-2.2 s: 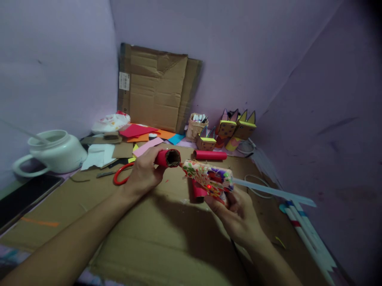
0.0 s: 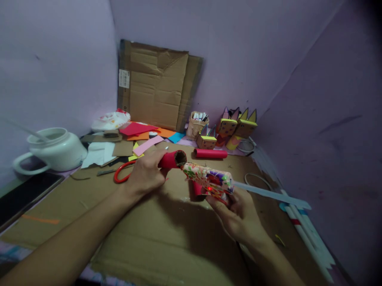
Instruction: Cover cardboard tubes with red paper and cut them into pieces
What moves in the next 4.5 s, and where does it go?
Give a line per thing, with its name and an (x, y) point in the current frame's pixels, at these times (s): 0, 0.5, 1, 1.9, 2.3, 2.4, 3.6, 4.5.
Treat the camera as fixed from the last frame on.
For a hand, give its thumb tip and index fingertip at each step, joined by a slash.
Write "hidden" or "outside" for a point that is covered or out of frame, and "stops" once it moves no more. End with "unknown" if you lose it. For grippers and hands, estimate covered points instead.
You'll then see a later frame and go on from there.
floral hot glue gun: (209, 179) (209, 180) (216, 176) (217, 174) (230, 161) (227, 164) (224, 170) (224, 170)
short red paper-covered tube: (173, 160) (173, 160) (171, 157) (170, 158) (176, 164) (182, 171) (193, 199) (195, 200)
left hand: (170, 164)/(170, 161) (167, 164)/(169, 163) (169, 165)/(171, 156) (172, 168)/(173, 157) (180, 178)/(177, 166) (184, 185)/(184, 173) (191, 212)/(194, 194) (184, 213)/(197, 190)
right hand: (206, 195)/(202, 190) (206, 196)/(202, 194) (211, 192)/(207, 189) (211, 190)/(208, 184) (224, 172)/(225, 170) (223, 171)/(222, 172) (192, 214)/(186, 191) (199, 214)/(187, 191)

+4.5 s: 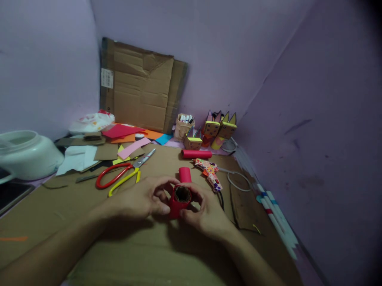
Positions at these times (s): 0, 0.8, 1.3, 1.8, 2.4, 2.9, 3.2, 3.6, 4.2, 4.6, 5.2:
short red paper-covered tube: (180, 200) (182, 199) (180, 198) (172, 181) (165, 173) (167, 175) (171, 180) (171, 180) (170, 179) (170, 184) (168, 173)
short red paper-covered tube: (185, 175) (185, 175) (185, 175) (185, 175) (185, 180) (188, 177) (184, 181) (185, 182) (185, 181) (185, 186) (185, 177)
left hand: (170, 214)/(183, 190) (183, 207)/(184, 190) (181, 210)/(186, 203) (177, 198)/(176, 187) (169, 186)/(167, 176) (171, 188)/(171, 181) (171, 194)/(173, 188) (171, 194)/(172, 189) (177, 192)/(175, 185) (178, 193)/(172, 191) unknown
right hand: (185, 213)/(172, 192) (183, 197)/(182, 180) (187, 188)/(180, 183) (186, 190)/(186, 175) (182, 176)/(191, 170) (185, 184)/(186, 169) (179, 193)/(179, 178) (178, 194)/(179, 179) (181, 187)/(180, 178) (183, 183)/(181, 186) (176, 187)/(179, 171)

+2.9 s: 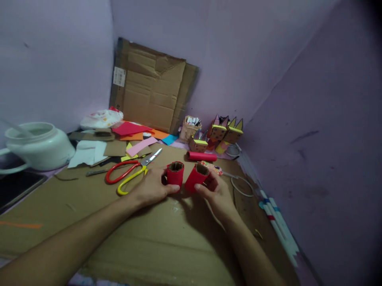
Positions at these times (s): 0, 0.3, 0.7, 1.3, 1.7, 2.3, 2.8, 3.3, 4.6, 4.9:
short red paper-covered tube: (175, 175) (178, 180) (178, 180) (177, 178) (178, 183) (176, 173) (174, 166) (171, 163) (179, 176) (179, 176)
short red paper-covered tube: (197, 178) (193, 182) (193, 182) (195, 181) (194, 185) (193, 177) (202, 173) (204, 177) (194, 179) (194, 180)
left hand: (179, 188)/(177, 181) (178, 194)/(179, 187) (178, 193)/(179, 189) (185, 192)/(181, 185) (187, 193)/(180, 191) unknown
right hand: (193, 185)/(194, 170) (186, 193)/(186, 178) (185, 194)/(186, 179) (189, 187)/(188, 179) (192, 184)/(188, 186) (183, 187)/(186, 172) (195, 178)/(196, 171) (208, 175)/(201, 174) (184, 190)/(186, 177) (185, 193)/(187, 177)

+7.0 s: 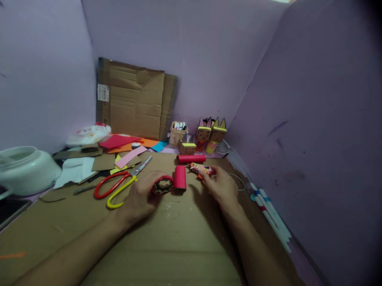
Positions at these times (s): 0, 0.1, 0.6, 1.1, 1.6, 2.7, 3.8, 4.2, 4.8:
floral hot glue gun: (202, 170) (201, 170) (209, 165) (202, 164) (190, 178) (188, 180) stops
short red paper-covered tube: (162, 185) (162, 185) (161, 183) (157, 177) (154, 172) (156, 174) stops
left hand: (163, 188)/(170, 181) (164, 187)/(170, 182) (162, 185)/(168, 179) (154, 180)/(161, 172) (146, 176)/(154, 165) stops
right hand: (199, 172)/(205, 170) (198, 176)/(207, 173) (203, 174)/(207, 175) (199, 182)/(196, 180) (186, 194)/(182, 190) (187, 194)/(181, 185) stops

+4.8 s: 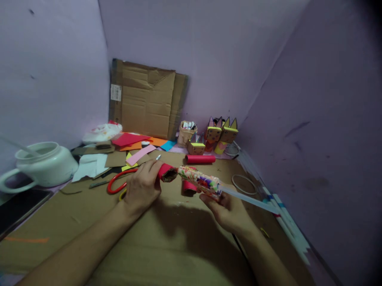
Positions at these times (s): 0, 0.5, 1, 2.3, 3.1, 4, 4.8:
floral hot glue gun: (201, 181) (199, 182) (199, 183) (204, 176) (221, 164) (229, 175) (230, 181)
short red paper-covered tube: (167, 172) (168, 174) (168, 174) (165, 171) (167, 174) (168, 175) (182, 216)
left hand: (156, 174)/(164, 164) (156, 175)/(165, 164) (155, 176)/(164, 165) (155, 176)/(164, 164) (173, 183)/(169, 177) (172, 185)/(169, 179) (174, 226)/(187, 224)
right hand: (199, 194)/(192, 185) (198, 195)/(190, 184) (197, 196)/(190, 184) (200, 191)/(200, 187) (216, 172)/(218, 170) (231, 183)/(230, 179) (183, 242)/(174, 205)

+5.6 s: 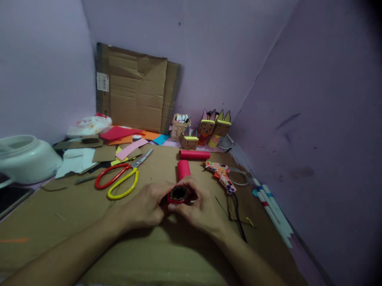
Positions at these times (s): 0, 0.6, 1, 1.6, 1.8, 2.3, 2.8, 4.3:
short red paper-covered tube: (178, 195) (176, 193) (184, 191) (181, 192) (180, 194) (178, 191) (178, 192) (164, 175)
left hand: (167, 206)/(180, 203) (171, 203)/(181, 195) (168, 211)/(184, 177) (171, 203)/(190, 186) (172, 204)/(191, 190) (178, 201)/(186, 192) (183, 193)/(183, 196) (165, 181)/(166, 171)
right hand: (169, 205)/(176, 192) (171, 202)/(173, 185) (168, 197)/(174, 191) (171, 200)/(176, 186) (172, 201)/(174, 189) (170, 201)/(175, 182) (181, 183)/(178, 184) (179, 177)/(178, 165)

